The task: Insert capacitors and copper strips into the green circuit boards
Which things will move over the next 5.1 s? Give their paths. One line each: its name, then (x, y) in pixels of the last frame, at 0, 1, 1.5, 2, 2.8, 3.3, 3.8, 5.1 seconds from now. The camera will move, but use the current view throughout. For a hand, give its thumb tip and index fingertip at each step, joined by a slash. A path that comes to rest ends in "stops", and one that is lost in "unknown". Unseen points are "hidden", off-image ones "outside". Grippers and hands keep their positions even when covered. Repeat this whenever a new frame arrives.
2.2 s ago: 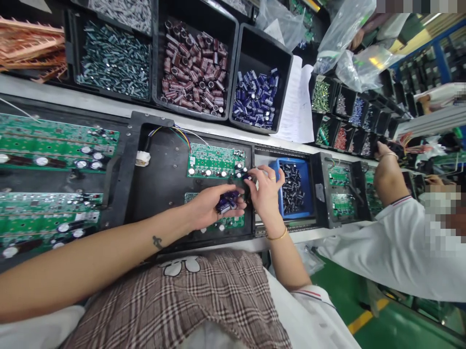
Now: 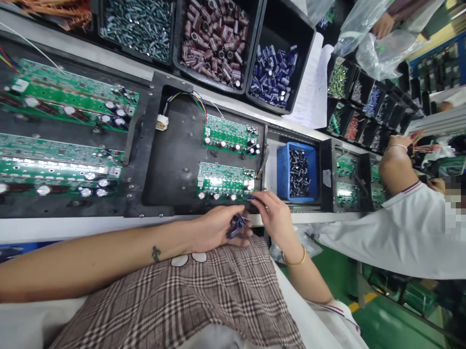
handful of blue capacitors: (237, 225) (242, 223) (241, 222) (237, 212) hidden hidden hidden hidden
left hand: (246, 206)/(250, 216) (250, 206)/(256, 214) (248, 212)/(254, 218) (242, 196)/(245, 215) unknown
right hand: (255, 203)/(248, 197) (262, 198)/(254, 192) (258, 192)/(252, 188) (255, 198)/(250, 192) (266, 206)/(266, 200) (263, 204)/(261, 200) (264, 203)/(261, 202) (241, 127)/(230, 128)

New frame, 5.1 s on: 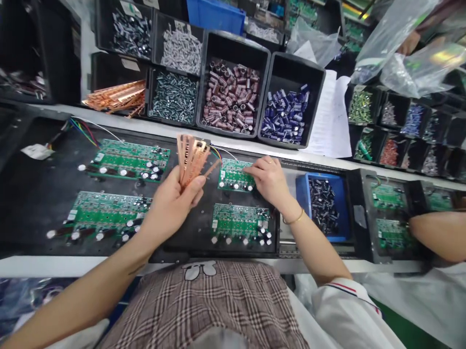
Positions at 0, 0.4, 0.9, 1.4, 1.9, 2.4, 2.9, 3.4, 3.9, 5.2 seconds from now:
bundle of copper strips: hidden (201, 176) (202, 173) (208, 185) (218, 206) (207, 206) (205, 208) (231, 236) (155, 199) (145, 197)
right hand: (255, 172)/(244, 173) (248, 180)/(238, 174) (257, 184)/(245, 182) (250, 188)/(241, 185) (249, 217)/(249, 211) (254, 224)/(239, 222) (257, 223)/(241, 223) (253, 278)/(250, 271) (237, 237)/(228, 233) (284, 238)/(295, 205)

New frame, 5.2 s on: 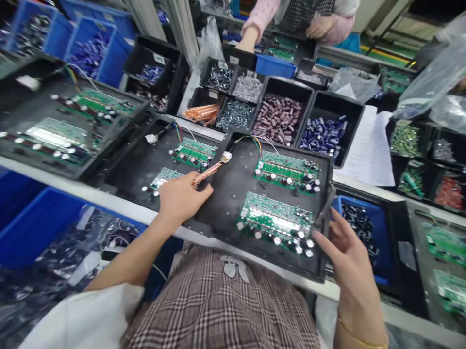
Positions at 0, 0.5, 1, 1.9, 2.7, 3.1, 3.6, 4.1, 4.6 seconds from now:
black tray with two green circuit boards: (264, 199) (165, 167) (173, 159) stops
black tray with two green circuit boards: (441, 267) (441, 267) (405, 252) (264, 192) stops
bundle of copper strips: (208, 174) (115, 151) (174, 169) (283, 201) (251, 186) (252, 189) (245, 184) (261, 198) (248, 193)
left hand: (206, 184)/(198, 183) (112, 152)/(104, 138) unknown
right hand: (312, 230)/(325, 208) (204, 195)/(217, 174) (348, 237)/(386, 240) (300, 208)/(295, 210) (289, 178)/(280, 179) (288, 190)/(275, 191) (286, 187)/(276, 186) (289, 218)/(288, 216) (266, 217)/(258, 213)

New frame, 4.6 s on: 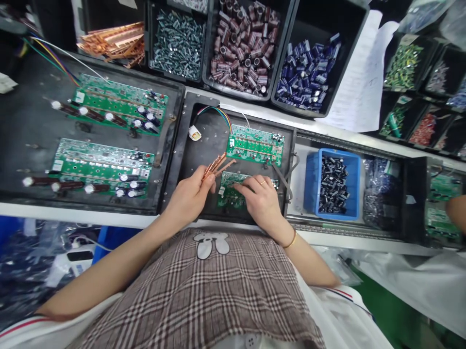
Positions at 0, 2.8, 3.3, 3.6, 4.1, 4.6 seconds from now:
left hand: (214, 177)/(212, 187) (262, 144)/(263, 151) (267, 170)/(270, 169) (265, 167)/(270, 167) (271, 169)/(286, 162) (260, 162)/(262, 161)
right hand: (241, 191)/(232, 187) (256, 205)/(243, 200) unknown

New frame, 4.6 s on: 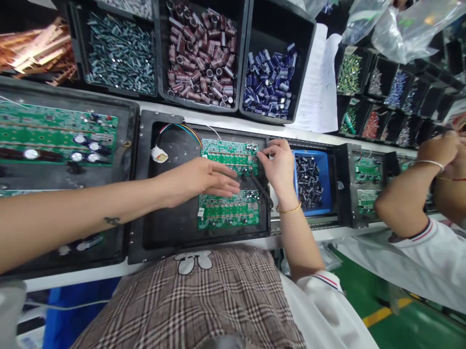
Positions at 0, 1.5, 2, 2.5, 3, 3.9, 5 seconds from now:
handful of blue capacitors: hidden hidden hidden hidden (270, 95) hidden (209, 255)
small black capacitor: hidden hidden (295, 183) (266, 202) (260, 200) (259, 198) hidden
left hand: (236, 183)/(239, 179) (230, 174)/(227, 177) (296, 178)/(295, 177) (289, 108)/(281, 84) (294, 105)/(289, 93) unknown
right hand: (261, 152)/(261, 155) (252, 157)/(258, 146) (301, 188)/(302, 183) (272, 208)/(267, 203) (265, 201)/(262, 201) (263, 202)/(259, 205) (264, 201)/(259, 199)

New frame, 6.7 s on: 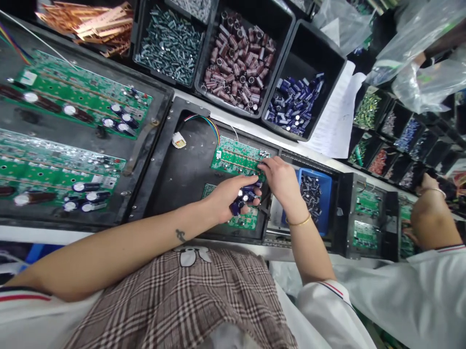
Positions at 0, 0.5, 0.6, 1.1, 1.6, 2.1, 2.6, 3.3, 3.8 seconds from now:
handful of blue capacitors: (245, 197) (242, 196) (244, 198) (245, 203) (244, 200) (243, 202) (243, 200) (240, 212) (241, 204)
left hand: (258, 178)/(257, 183) (254, 176)/(256, 184) (255, 176)/(257, 186) (258, 188)/(264, 190) (258, 184)/(259, 183) (257, 185)/(260, 188) (253, 180)/(259, 189) (251, 201)/(256, 201) (254, 189)/(250, 195)
right hand: (261, 167)/(261, 166) (259, 171)/(259, 163) (260, 180)/(258, 167) (266, 177)/(262, 175) (265, 183)/(261, 173) (272, 172)/(267, 171) (269, 173)/(267, 171) (271, 183)/(271, 178) (271, 182)/(271, 180)

